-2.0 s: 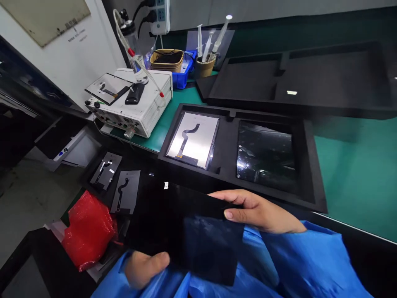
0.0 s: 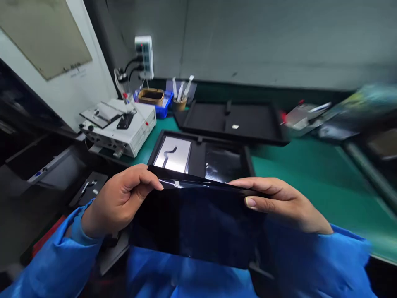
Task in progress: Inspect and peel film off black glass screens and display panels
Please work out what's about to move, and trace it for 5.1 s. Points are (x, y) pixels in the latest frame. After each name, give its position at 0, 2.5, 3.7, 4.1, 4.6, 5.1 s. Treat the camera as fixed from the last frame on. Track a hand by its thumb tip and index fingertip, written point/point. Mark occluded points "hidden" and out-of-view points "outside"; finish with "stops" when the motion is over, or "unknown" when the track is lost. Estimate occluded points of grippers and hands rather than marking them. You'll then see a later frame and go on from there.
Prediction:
black glass screen with small white sticker: (195, 219) (208, 232) (191, 250) (199, 252) (204, 248) (203, 246)
left hand: (150, 185)/(158, 193) (158, 196)/(165, 202) (164, 198)/(162, 177) (177, 194)/(172, 173) (182, 193)/(179, 175) (182, 194)/(178, 174)
right hand: (242, 200)/(223, 188) (245, 253)/(228, 234) (225, 230)/(216, 219) (239, 234)/(226, 219) (246, 230)/(234, 218) (244, 229)/(233, 218)

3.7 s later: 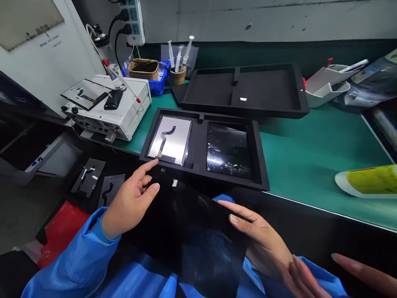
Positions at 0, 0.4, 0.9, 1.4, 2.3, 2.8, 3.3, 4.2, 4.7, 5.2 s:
black glass screen with small white sticker: (189, 236) (198, 237) (204, 234) (203, 232) (203, 233) (196, 236) (194, 236) (180, 226) (175, 217) (176, 217)
left hand: (159, 184)/(157, 161) (174, 179)/(169, 156) (179, 177)/(176, 157) (179, 179)/(175, 157) (176, 178)/(174, 158) (168, 181)/(169, 165) (158, 196)/(163, 196) (143, 196)/(143, 208) (136, 194)/(137, 205) (135, 186)/(139, 190)
right hand: (227, 214)/(218, 202) (243, 218)/(228, 201) (252, 214)/(238, 201) (250, 212)/(237, 200) (250, 213)/(236, 201) (261, 142)/(237, 138) (239, 210)/(225, 204) unknown

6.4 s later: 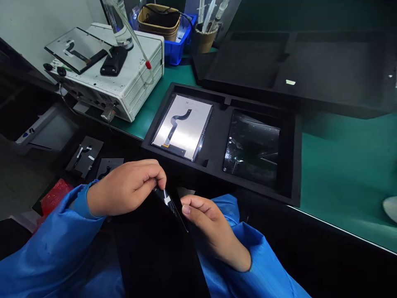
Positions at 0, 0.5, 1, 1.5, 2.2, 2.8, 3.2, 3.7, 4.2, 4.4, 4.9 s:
black glass screen with small white sticker: (158, 248) (156, 249) (158, 253) (159, 255) (161, 253) (165, 240) (168, 243) (170, 259) (172, 271) (172, 275) (198, 251)
left hand: (151, 178)/(160, 190) (156, 184)/(166, 194) (157, 187)/(165, 197) (158, 187)/(166, 197) (160, 184)/(166, 193) (157, 176)/(164, 186) (162, 178)/(167, 187) (164, 185)/(170, 194) (166, 190)/(172, 198) (167, 191)/(173, 200) (162, 178)/(169, 182)
right hand: (181, 204)/(177, 217) (180, 196)/(190, 215) (182, 208)/(185, 220) (182, 209)/(186, 221) (180, 197)/(190, 216) (181, 198)/(187, 209) (183, 199)/(191, 210) (185, 205)/(191, 217) (188, 209)/(190, 220) (188, 211)/(190, 222) (212, 212)/(197, 213)

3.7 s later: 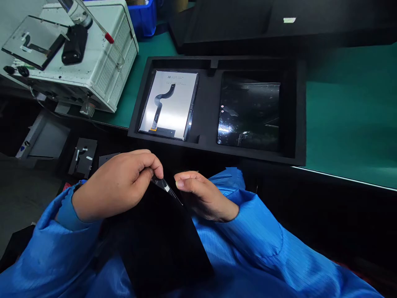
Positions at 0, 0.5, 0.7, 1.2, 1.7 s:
black glass screen with small white sticker: (163, 240) (166, 250) (166, 254) (186, 228) (239, 264)
left hand: (150, 170)/(158, 177) (152, 174)/(161, 182) (152, 175)/(161, 183) (140, 162)/(150, 166) (167, 179)/(177, 185)
right hand: (175, 185)/(184, 196) (178, 189)/(183, 200) (179, 191)/(183, 201) (196, 187)/(185, 191) (256, 195)/(222, 195)

